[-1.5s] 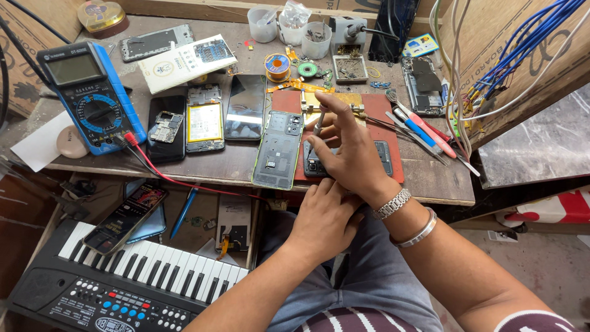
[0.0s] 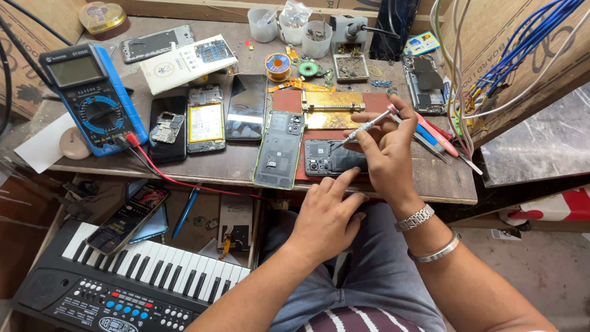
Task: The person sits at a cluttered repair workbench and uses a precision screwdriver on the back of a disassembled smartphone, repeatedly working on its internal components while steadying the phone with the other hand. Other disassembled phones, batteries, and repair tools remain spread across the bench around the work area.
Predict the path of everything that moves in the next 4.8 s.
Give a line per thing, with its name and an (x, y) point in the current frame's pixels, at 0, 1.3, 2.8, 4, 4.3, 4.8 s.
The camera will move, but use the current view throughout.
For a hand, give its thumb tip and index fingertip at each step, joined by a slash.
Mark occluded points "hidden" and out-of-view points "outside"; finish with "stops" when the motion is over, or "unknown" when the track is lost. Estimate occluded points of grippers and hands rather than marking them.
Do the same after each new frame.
silver precision screwdriver with pink cap: (366, 126) (365, 130) (344, 130) (348, 134) (347, 134) (327, 109)
right hand: (360, 132)/(389, 98) (359, 136)/(385, 103) (336, 144)/(350, 108) (343, 124)/(356, 109) (343, 124)/(358, 105) (316, 122)/(332, 84)

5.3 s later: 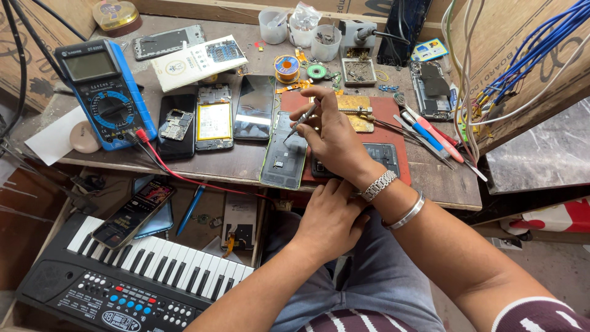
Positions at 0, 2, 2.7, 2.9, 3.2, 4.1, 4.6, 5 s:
silver precision screwdriver with pink cap: (303, 118) (368, 125) (343, 126) (341, 123) (343, 123) (349, 123) (348, 112) (303, 111)
right hand: (300, 127)/(305, 95) (363, 131)/(388, 97) (341, 115)/(342, 95) (339, 113)/(340, 93) (343, 115)/(346, 92) (351, 111)/(354, 95) (336, 126)/(355, 81) (302, 117)/(314, 89)

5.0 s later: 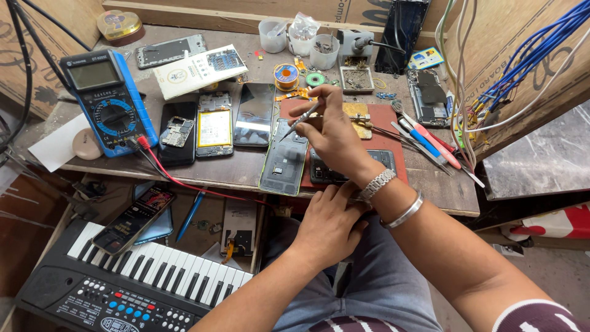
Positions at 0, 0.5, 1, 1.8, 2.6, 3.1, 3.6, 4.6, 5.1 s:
silver precision screwdriver with pink cap: (301, 118) (296, 119) (323, 113) (348, 128) (332, 125) (327, 128) (333, 116) (331, 118) (325, 125)
right hand: (300, 124)/(312, 97) (293, 123)/(304, 100) (319, 121)/(336, 89) (345, 131)/(365, 101) (329, 133)/(337, 97) (319, 120)/(322, 99) (329, 124)/(346, 81) (325, 129)/(341, 92) (321, 120)/(333, 105)

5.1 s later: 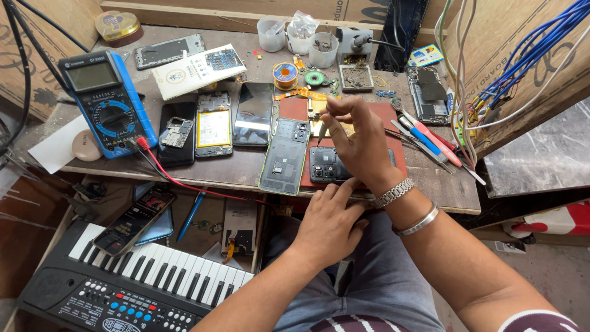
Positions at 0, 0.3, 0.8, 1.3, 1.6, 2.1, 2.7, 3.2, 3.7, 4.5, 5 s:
silver precision screwdriver with pink cap: (324, 124) (326, 125) (326, 124) (327, 128) (326, 127) (326, 116) (292, 123) (328, 120) (362, 143) (353, 154) (353, 154)
right hand: (321, 119)/(332, 104) (324, 119)/(338, 106) (324, 119)/(338, 106) (327, 116)/(340, 108) (327, 115)/(337, 107) (319, 127)/(334, 85) (290, 127)/(295, 98) (324, 130)/(342, 91) (359, 151)/(385, 115) (350, 162)/(370, 123) (351, 162)/(371, 124)

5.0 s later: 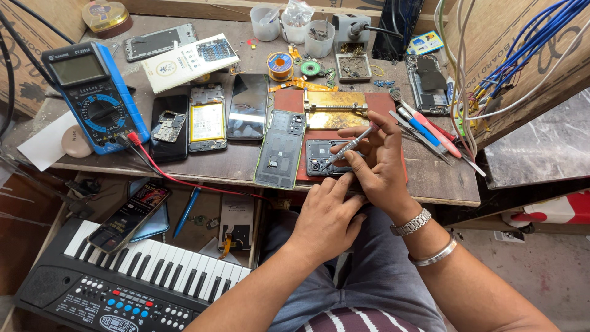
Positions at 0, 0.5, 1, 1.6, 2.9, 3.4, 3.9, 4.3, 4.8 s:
silver precision screwdriver with pink cap: (350, 146) (350, 146) (349, 147) (330, 156) (331, 151) (328, 132) (291, 131) stops
right hand: (348, 154)/(368, 115) (348, 156)/(368, 116) (346, 157)/(364, 119) (322, 156)/(324, 137) (335, 148)/(338, 125) (320, 146)/(337, 109) (290, 136)/(300, 111) stops

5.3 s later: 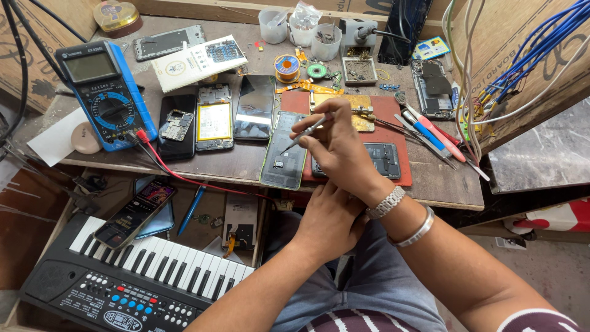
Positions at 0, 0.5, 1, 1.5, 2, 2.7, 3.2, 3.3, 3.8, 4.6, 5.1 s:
silver precision screwdriver with pink cap: (305, 134) (359, 143) (357, 144) (357, 144) (355, 145) (329, 147) (335, 147) (334, 140) (336, 145) (305, 115) (295, 116)
right hand: (306, 139)/(319, 113) (360, 144)/(381, 118) (357, 147)/(377, 121) (356, 148)/(375, 122) (353, 151)/(371, 124) (327, 150)/(317, 119) (332, 134)/(332, 109) (333, 133)/(332, 106) (335, 133)/(338, 105) (301, 122)/(313, 90) (290, 123)/(300, 92)

